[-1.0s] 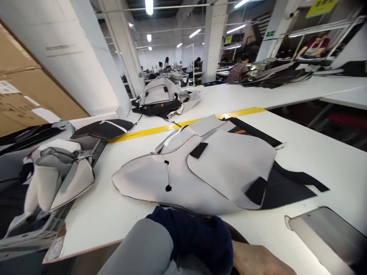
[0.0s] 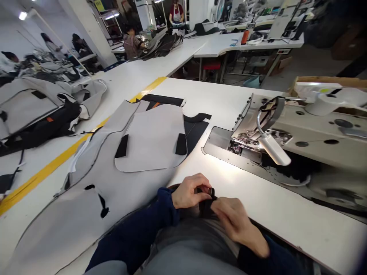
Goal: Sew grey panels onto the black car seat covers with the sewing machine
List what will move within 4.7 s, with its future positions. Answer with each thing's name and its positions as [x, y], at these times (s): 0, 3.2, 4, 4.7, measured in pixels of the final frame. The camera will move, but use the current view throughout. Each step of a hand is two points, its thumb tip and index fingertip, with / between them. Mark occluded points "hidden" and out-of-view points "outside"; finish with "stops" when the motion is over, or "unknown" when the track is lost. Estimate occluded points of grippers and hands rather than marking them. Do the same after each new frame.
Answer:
left hand: [215, 202]/[213, 193] [243, 155]/[239, 155] [226, 145]/[226, 147] [214, 134]/[216, 134]
right hand: [220, 202]/[215, 207] [250, 165]/[248, 160] [228, 171]/[223, 167] [240, 166]/[243, 158]

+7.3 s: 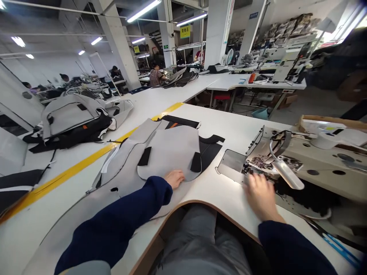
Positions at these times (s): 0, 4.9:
grey panel with two black tabs: [172, 151] [217, 156]
grey-backed black car seat cover: [129, 172] [191, 189]
left hand: [182, 180]/[183, 181] [233, 176]/[236, 172]
right hand: [245, 182]/[247, 174] [227, 203]/[225, 204]

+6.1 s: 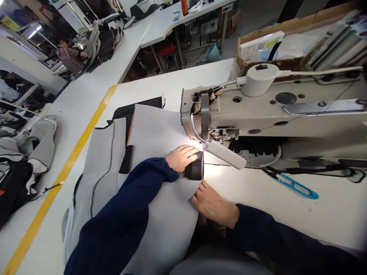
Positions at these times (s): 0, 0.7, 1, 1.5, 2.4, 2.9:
grey panel with two black tabs: [161, 144] [160, 140] [158, 134] [156, 136] [160, 135] [162, 123]
grey-backed black car seat cover: [143, 202] [148, 202] [150, 198] [141, 203] [149, 197] [154, 183]
left hand: [191, 162]/[198, 158] [198, 153]/[196, 153] unknown
right hand: [193, 196]/[190, 194] [195, 180]/[193, 181] [201, 182]/[191, 176] [187, 180]/[182, 174] [201, 174]/[196, 169] [203, 160]/[195, 154]

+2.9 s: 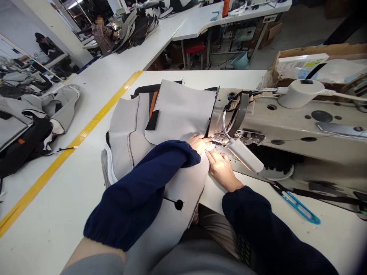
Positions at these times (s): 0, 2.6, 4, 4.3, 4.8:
grey panel with two black tabs: [182, 116] [181, 123] [171, 122] [176, 123] [179, 115]
grey-backed black car seat cover: [161, 170] [157, 185] [154, 168] [152, 163] [158, 163]
left hand: [206, 147]/[211, 145] [180, 185]/[182, 176] [204, 151]/[199, 152] [206, 153]/[204, 150] [207, 144]/[206, 143]

